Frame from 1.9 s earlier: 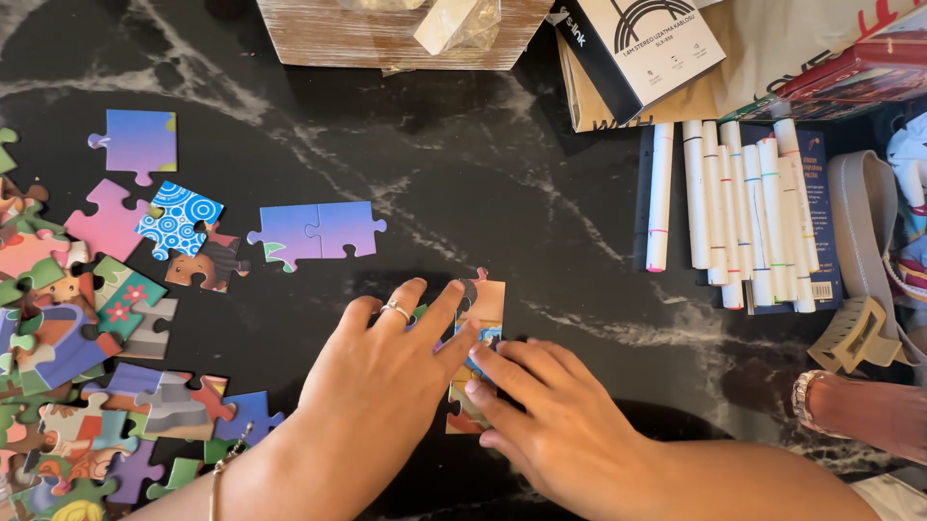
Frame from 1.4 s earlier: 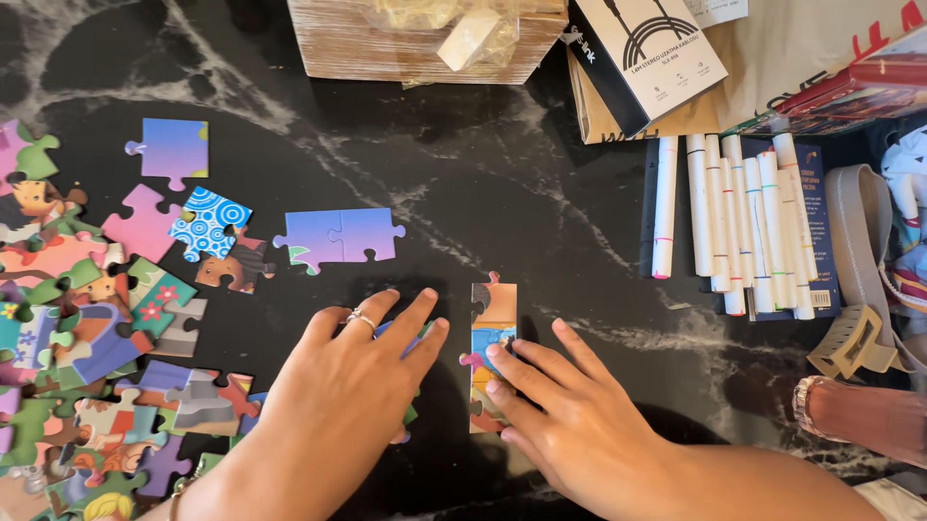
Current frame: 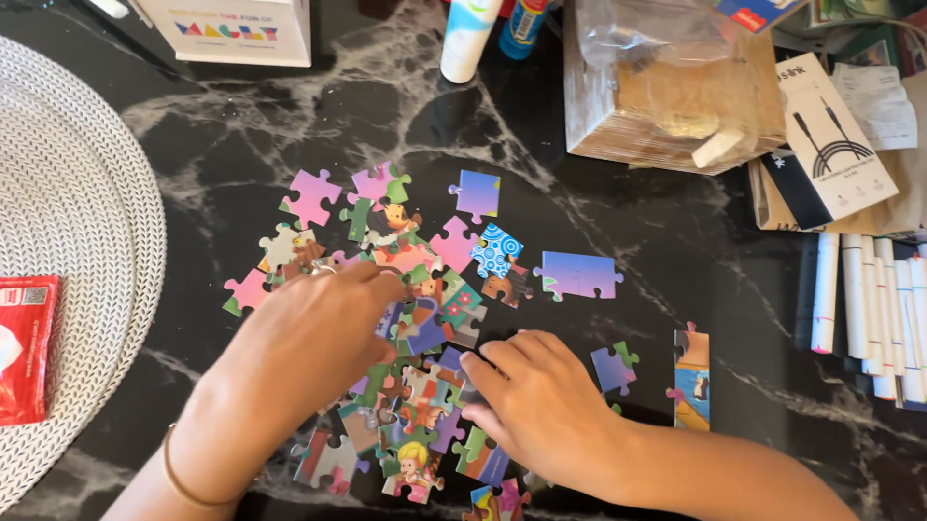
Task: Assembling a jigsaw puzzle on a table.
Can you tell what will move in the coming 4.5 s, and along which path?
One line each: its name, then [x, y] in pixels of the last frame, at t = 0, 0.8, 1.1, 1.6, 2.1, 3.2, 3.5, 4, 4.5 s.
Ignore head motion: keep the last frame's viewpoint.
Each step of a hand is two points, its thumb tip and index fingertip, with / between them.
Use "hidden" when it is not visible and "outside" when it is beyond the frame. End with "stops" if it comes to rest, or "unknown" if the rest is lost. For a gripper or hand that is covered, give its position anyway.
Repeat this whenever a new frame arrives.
blue corner puzzle piece with palm leaf: hidden hidden [310, 326] [325, 344] hidden hidden hidden [568, 274] [560, 273]
blue puzzle piece with orange arc: [423, 327] [423, 327] [423, 327] [440, 327] [462, 335] [418, 353] stops
left hand: [385, 355]/[394, 294] [370, 301]/[357, 298] [383, 380]/[385, 379] [325, 302]/[299, 284] [368, 315]/[353, 265] [321, 318]/[338, 302] [413, 327]/[439, 317] [538, 275]/[568, 254] [532, 266]/[557, 250]
right hand: [470, 418]/[468, 361] [471, 379]/[471, 323] [466, 403]/[467, 354] [434, 371]/[446, 316] [448, 353]/[448, 292] [503, 385]/[513, 329] [571, 384]/[580, 338] [576, 320]/[571, 286] [593, 302]/[591, 281]

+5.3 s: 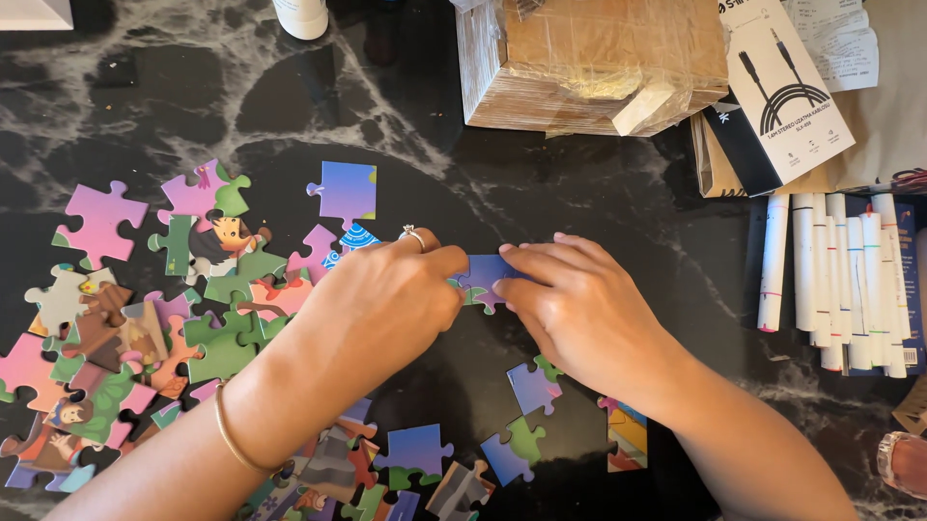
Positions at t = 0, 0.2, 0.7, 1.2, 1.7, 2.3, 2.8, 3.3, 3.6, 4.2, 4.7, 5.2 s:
dark-haired face puzzle piece: [392, 291] [392, 291] [392, 291] [392, 291] [392, 291] [384, 314] [384, 321] [439, 342] [596, 380] [626, 407] [614, 387] [597, 408]
blue corner puzzle piece with palm leaf: [455, 284] [459, 271] [458, 276] [430, 279] stops
blue puzzle piece with white circles: [352, 243] [352, 243] [352, 243] [352, 243] [352, 243] [355, 271] [339, 266] stops
left hand: [424, 309]/[412, 322] [431, 311]/[421, 320] [437, 294]/[433, 291] [369, 315]/[375, 263] [91, 401]/[87, 378] [308, 419]/[297, 347] [275, 421]/[252, 375] [274, 412]/[259, 363] [371, 472]/[367, 417] [491, 489]/[548, 404] outside/[600, 486] outside
right hand: [515, 307]/[505, 290] [514, 306]/[504, 289] [524, 312]/[503, 289] [521, 327]/[494, 300] [368, 416]/[340, 384] [388, 345]/[385, 314] [391, 353]/[392, 314] [449, 373]/[460, 321] [596, 415]/[627, 369] [620, 430]/[640, 392] [609, 409]/[619, 364] [595, 429]/[600, 393]

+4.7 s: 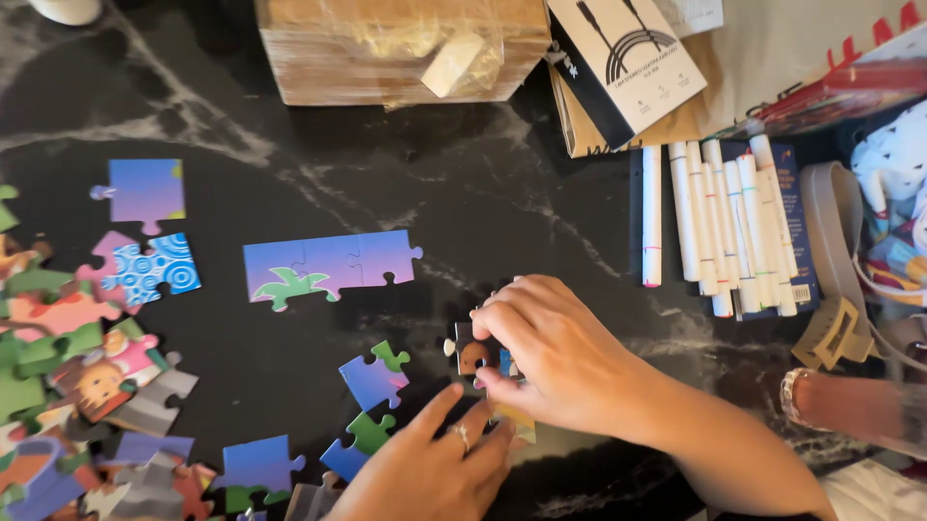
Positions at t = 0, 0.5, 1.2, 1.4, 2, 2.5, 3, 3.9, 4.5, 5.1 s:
dark-haired face puzzle piece: [475, 349] [461, 380] [454, 362] [451, 358] [460, 344] [444, 348] [451, 348] [463, 346] stops
blue puzzle piece with orange arc: [32, 475] [32, 475] [32, 475] [32, 475] [32, 475] [32, 475] [32, 475] [32, 475] [32, 475] [223, 442]
left hand: [490, 490]/[501, 452] [490, 497]/[497, 493] [518, 457]/[510, 427] [512, 452]/[508, 421] [448, 408]/[452, 347] [325, 435]/[298, 336] [87, 474]/[30, 382] [9, 414]/[5, 370] outside [127, 497]/[116, 471]
right hand: [486, 374]/[482, 324] [475, 396]/[468, 358] [480, 375]/[466, 327] [478, 369]/[466, 321] [474, 365]/[470, 327] [444, 390]/[435, 333] [343, 399]/[311, 355] [116, 458]/[116, 407] [125, 434]/[120, 390] [250, 458]/[271, 436]

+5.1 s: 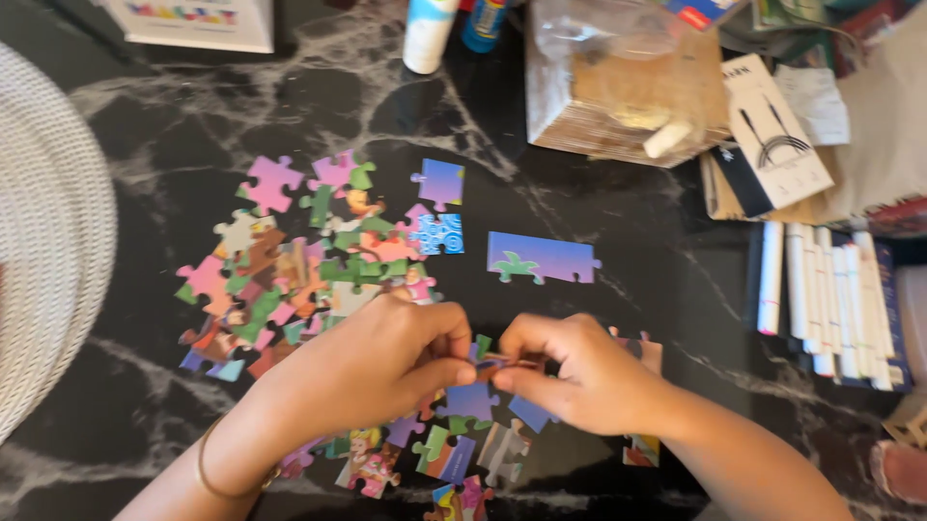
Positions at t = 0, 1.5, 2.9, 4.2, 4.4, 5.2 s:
grey striped puzzle piece: [414, 321] [414, 321] [414, 321] [402, 314] [417, 326] [588, 426]
blue puzzle piece with orange arc: [495, 363] hidden [528, 335] stops
left hand: [467, 374]/[453, 359] [328, 331]/[313, 298] [328, 364]/[313, 345] [323, 293]/[326, 281] [353, 331]/[349, 282] [529, 444]/[543, 426]
right hand: [500, 382]/[511, 371] [465, 371]/[471, 329] [421, 404]/[425, 370] [396, 341]/[400, 289] [411, 345]/[423, 319] [599, 442]/[594, 418]

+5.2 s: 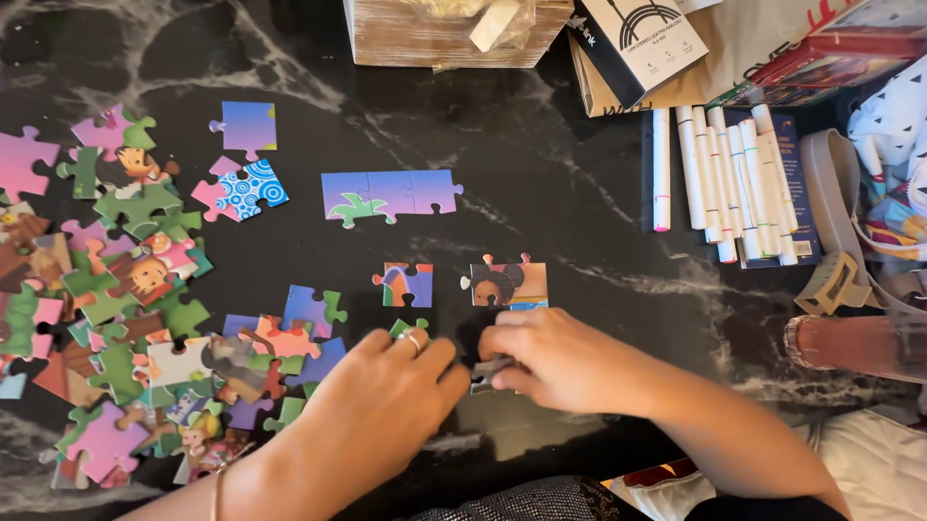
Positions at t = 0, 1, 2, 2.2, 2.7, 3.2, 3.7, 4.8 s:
blue-purple corner puzzle piece with yellow spots: [249, 126] [249, 126] [243, 150] [241, 151] [305, 332] stops
left hand: [422, 407]/[432, 386] [376, 411]/[379, 357] [181, 263]/[82, 119] [183, 258]/[90, 119] [176, 211]/[73, 133] [182, 202]/[97, 125] [150, 165]/[125, 137] [69, 184]/outside
right hand: [500, 389]/[495, 366] [408, 360]/[389, 317] [232, 194]/[225, 119] [226, 181]/[235, 157] [255, 321]/[256, 265] [182, 226]/[161, 155] [158, 185]/[115, 106] [116, 252]/[94, 192]

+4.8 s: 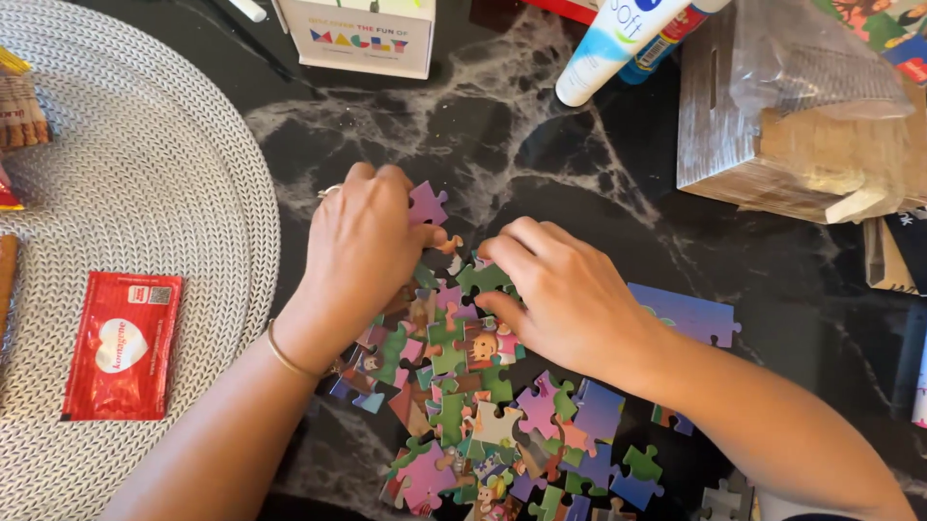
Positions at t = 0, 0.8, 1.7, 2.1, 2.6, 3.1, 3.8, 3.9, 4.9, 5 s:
pink puzzle piece with green corner: [426, 205] [527, 351] [522, 344] [522, 344] [522, 344] [522, 344] hidden hidden hidden hidden
yellow and cream puzzle piece with lettering: hidden hidden hidden [394, 271] [412, 277] [430, 282] [667, 451] [673, 455] hidden hidden
left hand: [441, 233]/[395, 202] [404, 318]/[391, 290] [416, 294]/[375, 277] [476, 388]/[443, 381] [395, 293]/[382, 255] [419, 310]/[393, 248] [619, 429]/[641, 396] [636, 433]/[656, 404] [563, 348]/[563, 308] [554, 347]/[556, 314]
right hand: [486, 304]/[492, 255] [557, 358]/[558, 345] [463, 274]/[443, 238] [543, 381]/[535, 351] [546, 345]/[548, 292] [535, 339]/[527, 295] [731, 468]/[726, 417] [757, 492]/[752, 441] [677, 440]/[662, 381] [671, 436]/[662, 390]

